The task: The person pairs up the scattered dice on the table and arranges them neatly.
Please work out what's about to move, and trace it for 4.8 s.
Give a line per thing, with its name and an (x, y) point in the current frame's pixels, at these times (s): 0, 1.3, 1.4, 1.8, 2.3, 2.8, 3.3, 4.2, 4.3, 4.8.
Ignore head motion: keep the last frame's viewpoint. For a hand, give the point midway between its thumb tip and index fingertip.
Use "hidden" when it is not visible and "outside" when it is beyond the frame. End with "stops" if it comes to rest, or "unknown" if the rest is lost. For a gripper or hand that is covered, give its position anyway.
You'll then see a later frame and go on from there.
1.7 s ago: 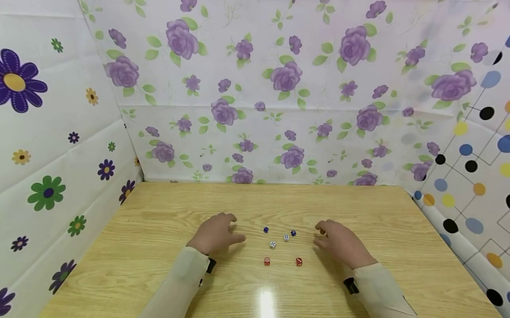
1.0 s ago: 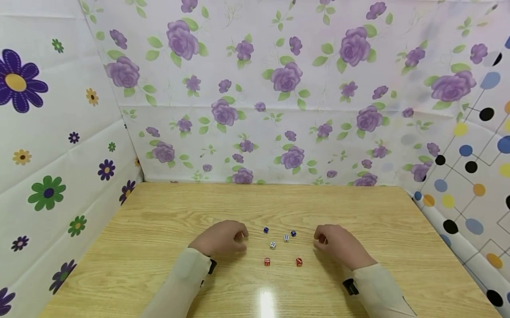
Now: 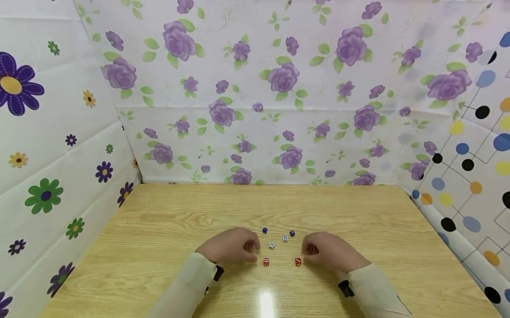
red die: (266, 262) (266, 263) (266, 263) (266, 263) (267, 265) (268, 267) (269, 270) (269, 270) stops
red die: (298, 261) (297, 261) (297, 262) (297, 262) (296, 265) (294, 267) (293, 270) stops
left hand: (255, 252) (263, 261) unknown
right hand: (300, 254) (294, 260) (293, 260) (294, 260) (292, 263) (292, 266) (290, 267) stops

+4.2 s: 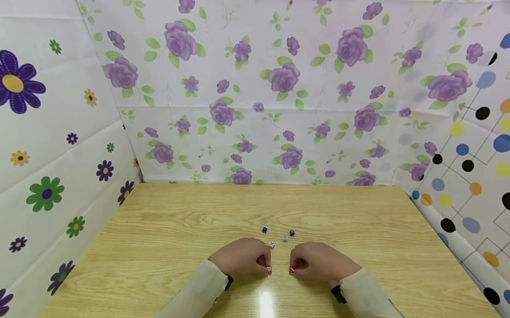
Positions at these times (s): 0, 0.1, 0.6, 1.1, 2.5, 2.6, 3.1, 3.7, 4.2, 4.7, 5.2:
red die: (269, 269) (268, 270) (271, 272) (271, 273) (275, 277) stops
red die: (292, 270) (292, 271) (290, 272) (289, 273) (287, 276) (287, 276) (285, 277) stops
left hand: (264, 267) (264, 267) (265, 269) (265, 270) (267, 274) (267, 274) (268, 275) (272, 277) (270, 275) (263, 254) (260, 242)
right hand: (290, 268) (290, 268) (289, 269) (288, 270) (285, 273) (285, 272) (284, 275) (281, 275) (283, 275) (290, 257) (290, 247)

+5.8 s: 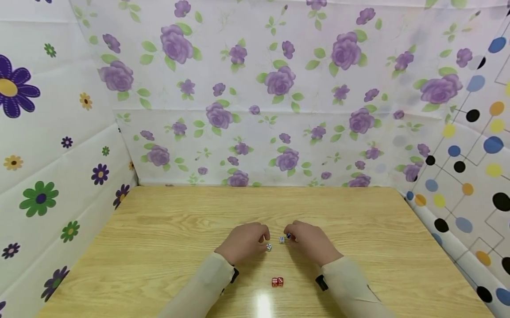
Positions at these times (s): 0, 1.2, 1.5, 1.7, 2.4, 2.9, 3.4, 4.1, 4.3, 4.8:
white die: (282, 240) (282, 244) (283, 246) (283, 247) (284, 250) (284, 251) (282, 252) stops
right hand: (284, 235) (280, 243) (282, 245) (282, 245) (282, 249) stops

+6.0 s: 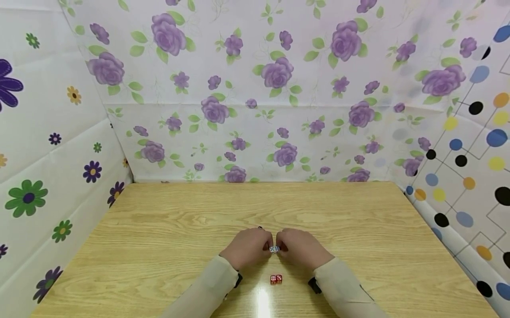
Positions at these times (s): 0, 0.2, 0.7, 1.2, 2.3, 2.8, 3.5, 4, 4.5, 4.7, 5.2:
left hand: (267, 248) (268, 248) (266, 246) (257, 231) stops
right hand: (275, 247) (275, 248) (280, 244) (287, 232) (283, 231) (287, 230) (284, 231) (281, 231) stops

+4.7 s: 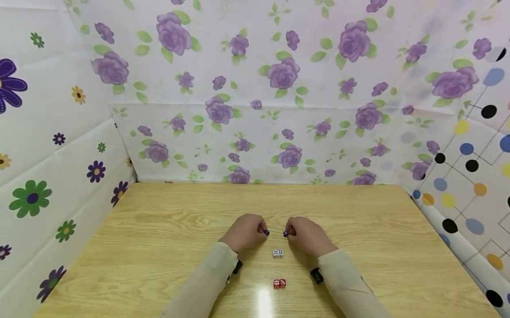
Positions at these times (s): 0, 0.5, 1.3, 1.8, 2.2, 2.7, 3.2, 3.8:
blue die: (266, 232) (271, 234) (271, 236) (271, 235) (273, 236) stops

